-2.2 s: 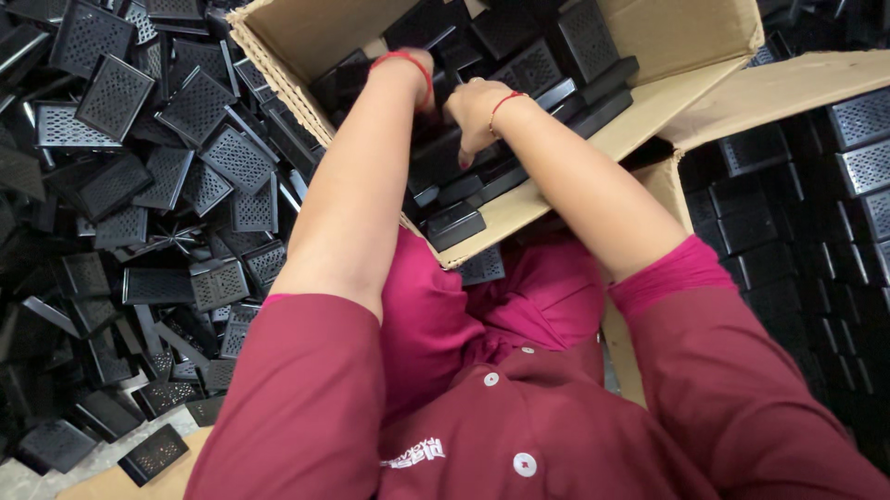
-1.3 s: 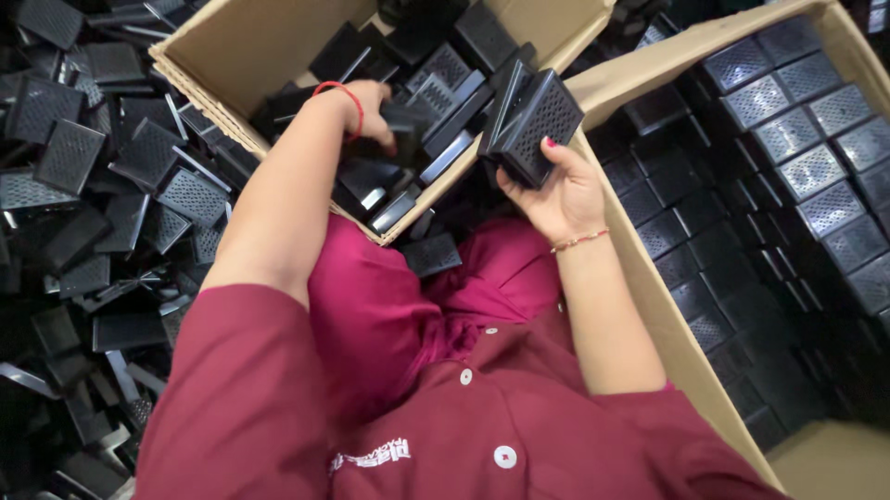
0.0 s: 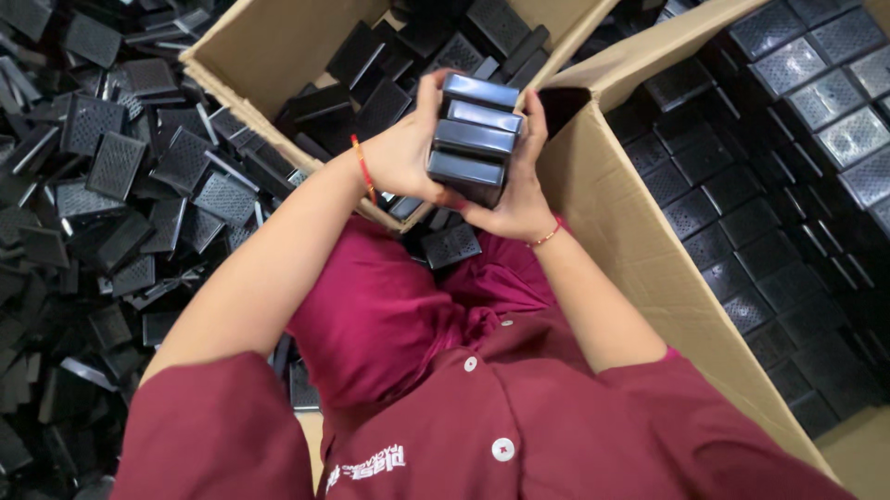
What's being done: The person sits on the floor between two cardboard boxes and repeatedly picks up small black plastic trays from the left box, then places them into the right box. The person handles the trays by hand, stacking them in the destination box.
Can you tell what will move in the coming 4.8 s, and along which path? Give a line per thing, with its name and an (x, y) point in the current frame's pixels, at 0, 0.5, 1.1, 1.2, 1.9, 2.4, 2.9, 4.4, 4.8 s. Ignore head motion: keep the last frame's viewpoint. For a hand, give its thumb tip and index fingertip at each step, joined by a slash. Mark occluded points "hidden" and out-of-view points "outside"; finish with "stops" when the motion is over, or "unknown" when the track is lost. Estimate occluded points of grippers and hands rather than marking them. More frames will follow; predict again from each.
stack of black plastic trays: (474, 136) (533, 135) (697, 76) (692, 65) (712, 66) (702, 70) (702, 70) hidden hidden
black perforated plastic tray: hidden hidden hidden hidden hidden (695, 153) (688, 133) hidden hidden
left hand: (461, 202)/(457, 63) (540, 175)/(515, 57) (493, 98)/(452, 17) (488, 102)/(448, 17) (487, 115)/(452, 26) (461, 100)/(438, 32) (438, 82)/(416, 27) (413, 46)/(409, 19) (397, 107)/(396, 96)
right hand: (456, 205)/(538, 94) (556, 199)/(595, 119) (735, 55)/(700, 57) (725, 33)/(699, 34) (721, 52)/(712, 55) (704, 152)/(703, 158) (680, 144)/(684, 139) (425, 132)/(411, 95) (444, 71)/(450, 42)

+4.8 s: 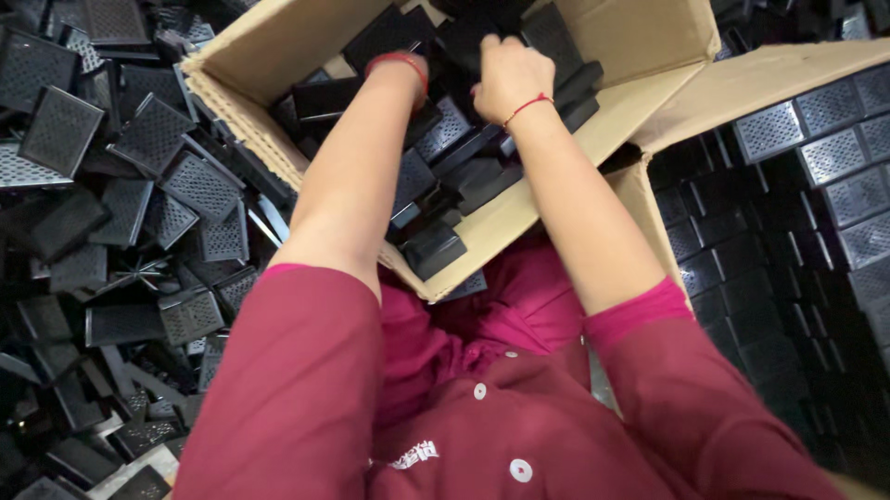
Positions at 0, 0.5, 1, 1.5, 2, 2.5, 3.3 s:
stack of black plastic trays: (480, 39) (493, 26) (630, 47) (632, 57) (632, 52) (592, 79) (546, 309)
left hand: (412, 109)/(412, 95) (470, 41)/(470, 24) (505, 96)/(484, 56) (523, 118)/(525, 54) (494, 121)/(535, 50) (548, 79)/outside (509, 327)/(565, 276)
right hand: (476, 88)/(488, 56) (500, 6)/(505, 6) (659, 61)/(650, 32) (667, 76)/(646, 51) (666, 77)/(645, 51) (630, 108)/(646, 60) (518, 333)/(598, 281)

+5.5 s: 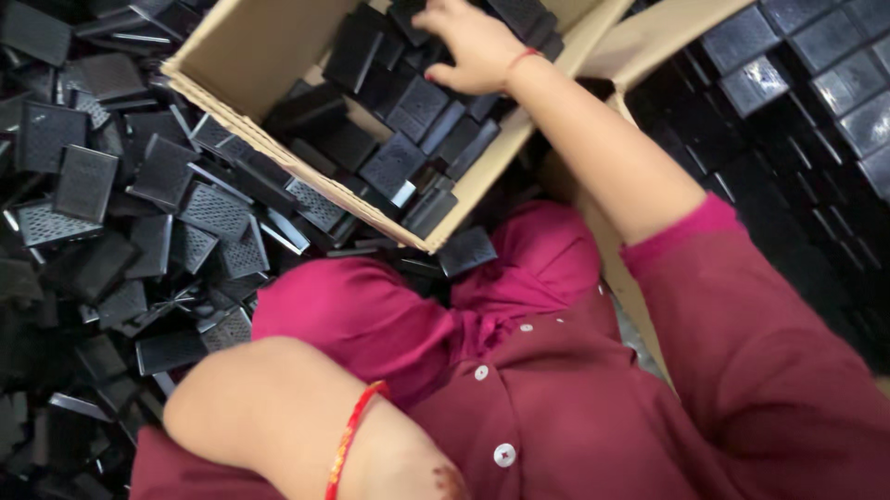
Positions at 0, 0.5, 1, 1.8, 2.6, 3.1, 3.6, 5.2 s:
black perforated plastic tray: (414, 19) (428, 14) (687, 34) hidden hidden hidden hidden hidden
stack of black plastic trays: hidden hidden hidden hidden hidden hidden (377, 23) (343, 48)
right hand: (431, 73)/(424, 27) (452, 49)/(452, 44) (739, 28)/(757, 16) (727, 14)/(742, 2) (306, 140)/(292, 103) (366, 161)/(365, 119) (361, 1)/outside unknown

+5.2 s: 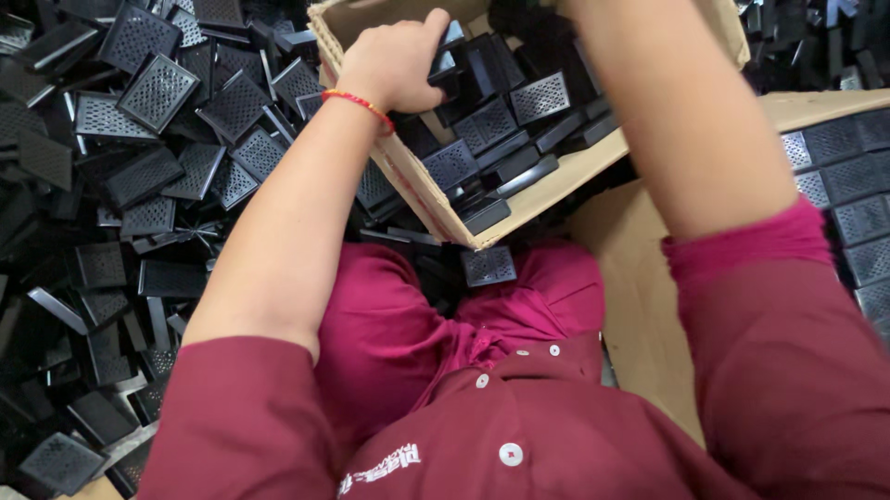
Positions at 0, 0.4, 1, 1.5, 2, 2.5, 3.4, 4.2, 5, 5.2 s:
stack of black plastic trays: (445, 53) (443, 30) (589, 84) (593, 302) (632, 284) (663, 284) (730, 248) hidden hidden hidden
left hand: (438, 93)/(435, 29) (438, 79)/outside (564, 30)/outside (575, 331)/(620, 278) (611, 313)/(650, 242) (679, 304)/(691, 210) (639, 153)/(644, 116) (506, 32)/(499, 30) (516, 62)/(513, 50) (511, 65)/(510, 49)

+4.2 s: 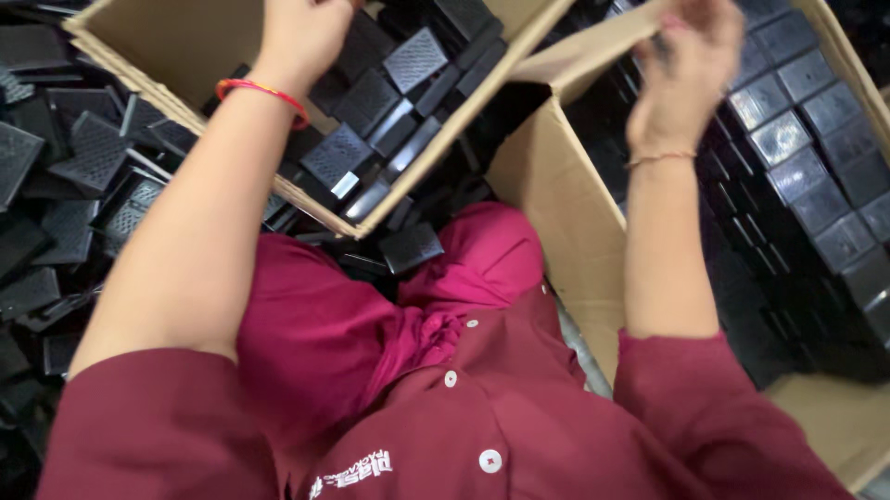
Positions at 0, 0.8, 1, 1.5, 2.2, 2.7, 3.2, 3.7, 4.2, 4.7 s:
stack of black plastic trays: hidden hidden hidden outside (305, 1) outside (525, 215) (511, 255) (741, 194) (704, 137)
left hand: outside (391, 26)/(387, 13) (389, 30)/(385, 14) (369, 46)/outside outside outside (508, 268)/(521, 149) (490, 286)/(521, 217) (705, 177)/(670, 108) (532, 152)/(533, 132)
right hand: (668, 36)/(691, 1) (431, 62)/(418, 31) (440, 64)/(420, 13) (430, 85)/(416, 39) (432, 90)/(407, 55) outside (500, 264)/(594, 172) (487, 295)/(548, 224) (758, 238)/(737, 181) (723, 121)/(695, 117)

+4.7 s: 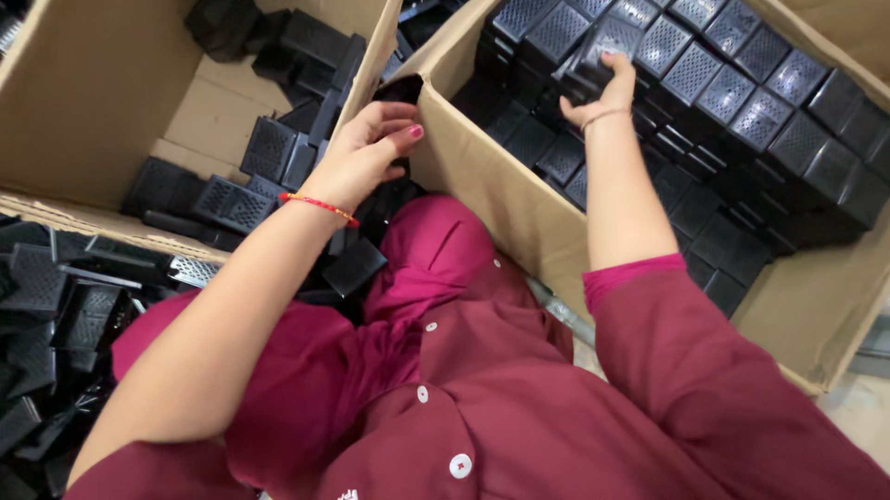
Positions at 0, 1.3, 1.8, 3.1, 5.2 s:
stack of black plastic trays: (598, 62) (629, 112) hidden hidden hidden
left hand: (415, 131)/(417, 113) (420, 146)/(419, 119) (383, 120)/(380, 98) (189, 59)/(169, 61) unknown
right hand: (606, 41)/(584, 47) (595, 145)/(658, 90) (569, 151)/(613, 100) (201, 158)/(186, 142) (265, 146)/(236, 120)

